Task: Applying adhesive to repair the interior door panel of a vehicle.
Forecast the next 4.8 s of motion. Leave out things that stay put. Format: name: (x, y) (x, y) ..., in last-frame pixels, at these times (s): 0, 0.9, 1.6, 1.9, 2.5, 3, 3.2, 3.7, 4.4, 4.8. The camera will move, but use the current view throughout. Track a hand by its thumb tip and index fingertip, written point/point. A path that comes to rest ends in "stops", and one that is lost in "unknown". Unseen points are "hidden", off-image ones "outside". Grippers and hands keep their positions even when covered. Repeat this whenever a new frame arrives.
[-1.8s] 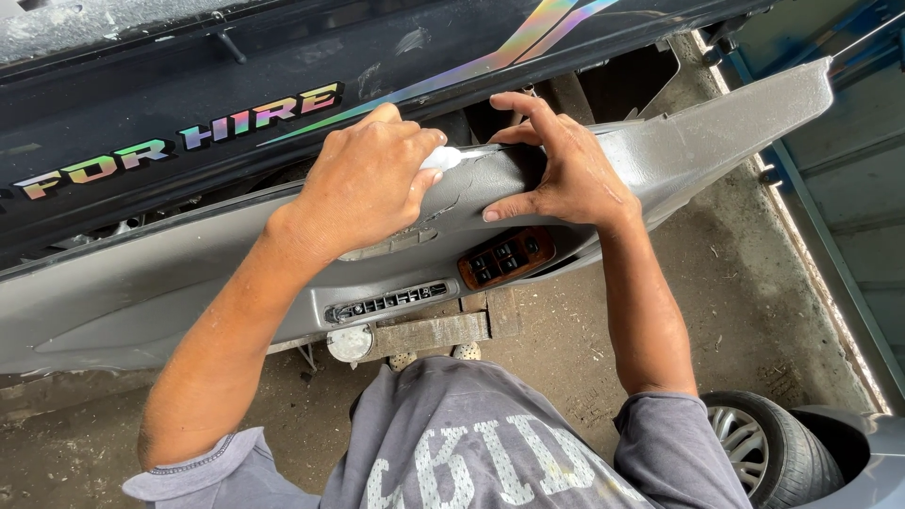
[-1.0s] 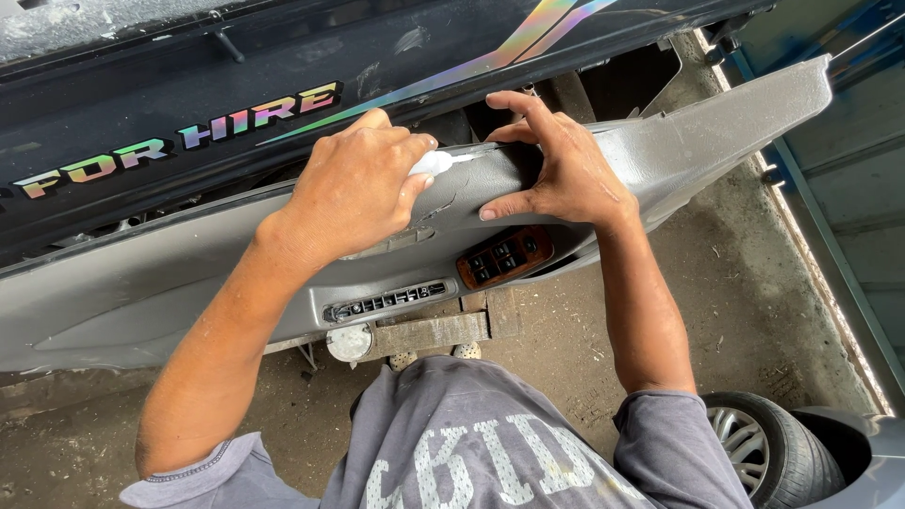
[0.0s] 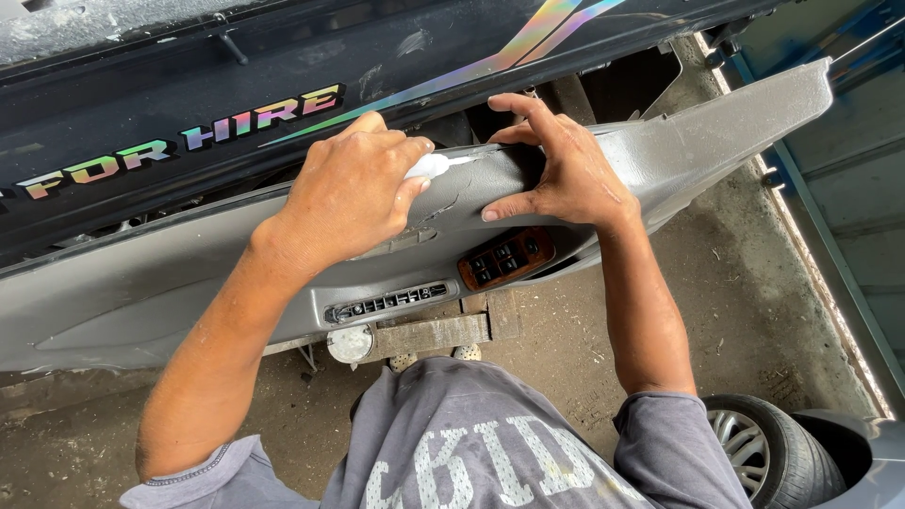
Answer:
small white glue bottle: (428, 167) (426, 168) (431, 175) (428, 182) (304, 155) (287, 127) (299, 131) (274, 170) (268, 180) (263, 178)
gray interior car door panel: (373, 271) (366, 273) (372, 277) (376, 276) (344, 256) (337, 257) (336, 257) (317, 255) stops
left hand: (421, 185)/(424, 148) (417, 186)/(421, 151) (419, 198)/(407, 182) (416, 205)/(408, 186) (324, 171)/(306, 132) (302, 132)/(290, 108) (311, 133)/(297, 111) (286, 173)/(271, 148) (280, 185)/(261, 159) (275, 182)/(258, 156)
right hand: (488, 225)/(496, 99) (486, 226)/(494, 100) (486, 221)/(496, 97) (485, 220)/(494, 96) (484, 219)/(492, 96) (481, 219)/(486, 97) (476, 220)/(482, 96) (465, 240)/(462, 107) (456, 242)/(451, 143) (453, 242)/(447, 141)

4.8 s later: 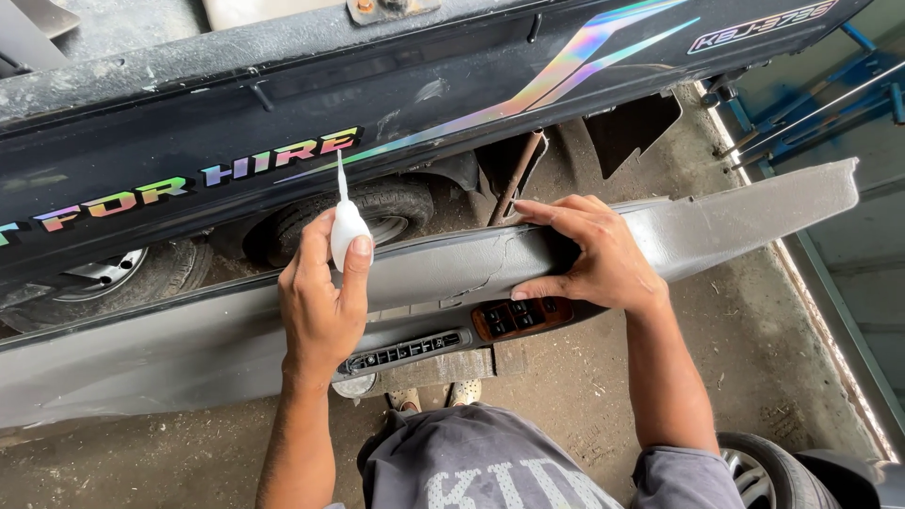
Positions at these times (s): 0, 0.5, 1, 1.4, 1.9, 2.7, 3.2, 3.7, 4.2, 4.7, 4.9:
small white glue bottle: (348, 233) (352, 223) (361, 219) (370, 214) (368, 209) (443, 243) (476, 284) (272, 337) (118, 305) (115, 296) (87, 299)
gray interior car door panel: (382, 304) (384, 305) (387, 304) (393, 303) (392, 303) (451, 423) (502, 452) (438, 439) (418, 345) (354, 379) (318, 402)
left hand: (362, 239)/(343, 212) (366, 230)/(346, 206) (373, 225)/(359, 202) (383, 220)/(368, 194) (381, 214)/(367, 191) (457, 250)/(429, 214) (497, 301)/(457, 268) (292, 346)/(260, 322) (126, 309)/(109, 297) (132, 301)/(101, 286) (120, 299)/(90, 281)
right hand: (518, 297)/(517, 203) (517, 293)/(517, 200) (518, 295)/(523, 199) (518, 291)/(529, 207) (516, 291)/(526, 207) (478, 335)/(465, 242) (538, 354)/(520, 290) (482, 343)/(467, 278) (445, 267)/(473, 227) (164, 326)/(141, 268) (118, 341)/(69, 282)

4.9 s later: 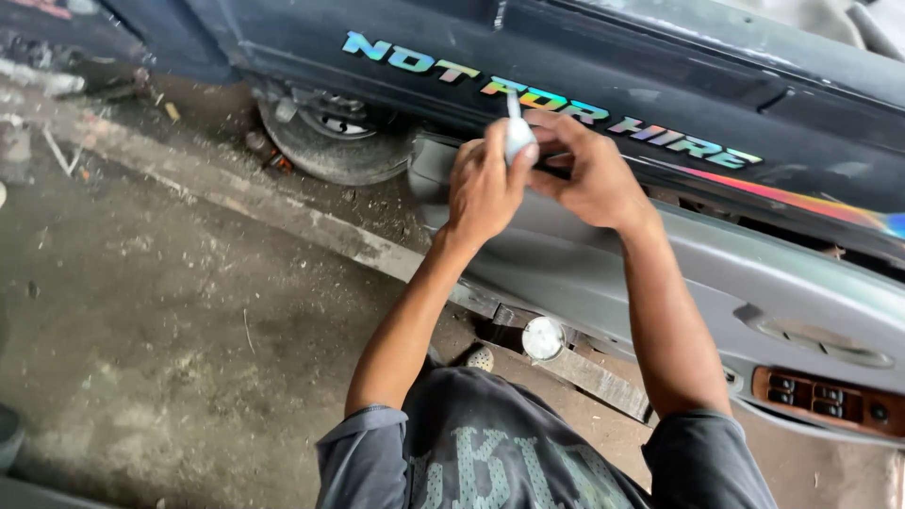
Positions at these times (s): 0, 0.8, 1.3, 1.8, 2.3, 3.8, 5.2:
small white glue bottle: (519, 139) (555, 164) (554, 168) (518, 155) (530, 161) (522, 171) (540, 166)
gray interior car door panel: (714, 308) (726, 296) (757, 308) (694, 300) (685, 300) (681, 296) (688, 297)
left hand: (532, 152)/(514, 126) (465, 195)/(450, 174) (458, 200)/(437, 173) (500, 223)/(485, 183) (492, 231)/(491, 202) (501, 231)/(500, 198) (505, 211)/(497, 199)
right hand: (528, 181)/(532, 119) (550, 192)/(556, 155) (544, 194)/(553, 158) (508, 178)/(518, 163) (520, 181)/(530, 168) (511, 190)/(523, 166) (531, 185)/(531, 160)

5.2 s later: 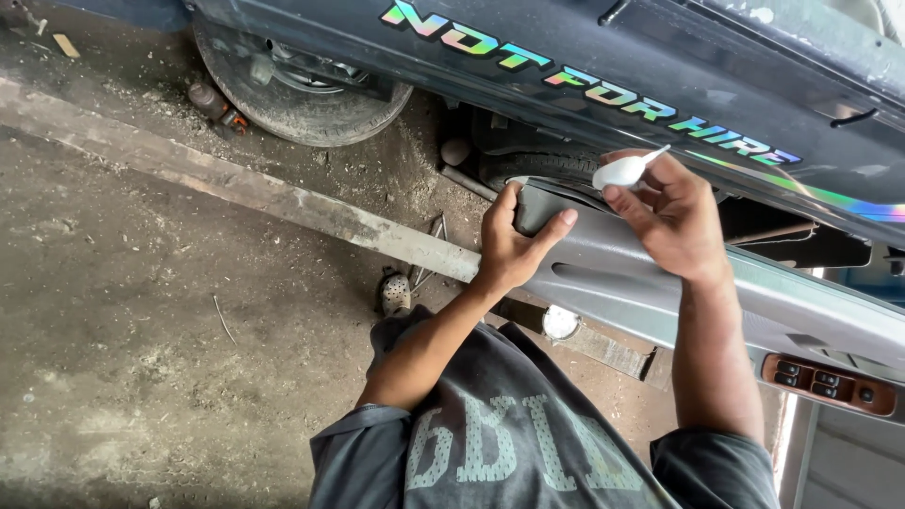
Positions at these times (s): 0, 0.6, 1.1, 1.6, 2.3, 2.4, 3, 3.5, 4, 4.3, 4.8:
small white glue bottle: (621, 173) (620, 173) (618, 172) (614, 175) (616, 185) (616, 186) (631, 161) (618, 138) stops
gray interior car door panel: (752, 318) (759, 316) (765, 314) (766, 318) (764, 309) (766, 313) (775, 262) (757, 144) (757, 98) (754, 101) (760, 109)
left hand: (570, 217)/(550, 197) (571, 217)/(542, 173) (566, 223)/(527, 178) (556, 228)/(538, 201) (527, 214)/(535, 207) (527, 212)/(535, 207) (534, 208)/(543, 200) (529, 210)/(540, 195) (527, 185)/(544, 138) (526, 198)/(553, 144) (532, 193)/(554, 150)
right hand: (608, 193)/(609, 163) (611, 195)/(610, 167) (610, 197)/(608, 165) (605, 197)/(608, 164) (607, 206)/(610, 175) (606, 208)/(611, 176) (613, 180)/(636, 147) (603, 146)/(635, 120) stops

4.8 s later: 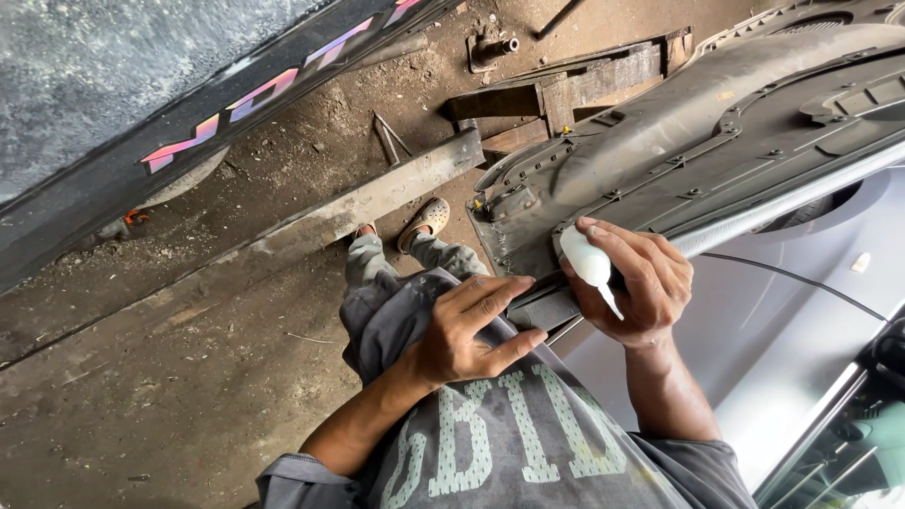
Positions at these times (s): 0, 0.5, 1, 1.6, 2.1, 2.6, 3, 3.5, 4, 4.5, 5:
small white glue bottle: (587, 257) (584, 254) (583, 249) (627, 233) (640, 218) (629, 213) (628, 211) (628, 208) (620, 207) (619, 220) (619, 211)
gray interior car door panel: (735, 130) (772, 165) (804, 194) (816, 224) (831, 237) (819, 243) (815, 238) (823, 253) (802, 249) (788, 233) (796, 228)
left hand: (539, 339)/(525, 278) (552, 338)/(535, 282) (567, 321)/(540, 271) (584, 315)/(553, 257) (598, 295)/(541, 248) (597, 284)/(544, 257) (592, 283)/(545, 258) (603, 301)/(541, 257) (484, 288)/(489, 257) (490, 262)/(493, 243) (561, 279)/(527, 245)
right hand: (564, 252)/(597, 230) (566, 256)/(596, 228) (567, 261)/(592, 229) (609, 247)/(644, 217) (622, 230)/(653, 199) (615, 227)/(644, 193) (615, 225)/(643, 190) (614, 222)/(642, 188) (607, 221)/(632, 190) (603, 230)/(633, 200) (604, 222)/(633, 192)

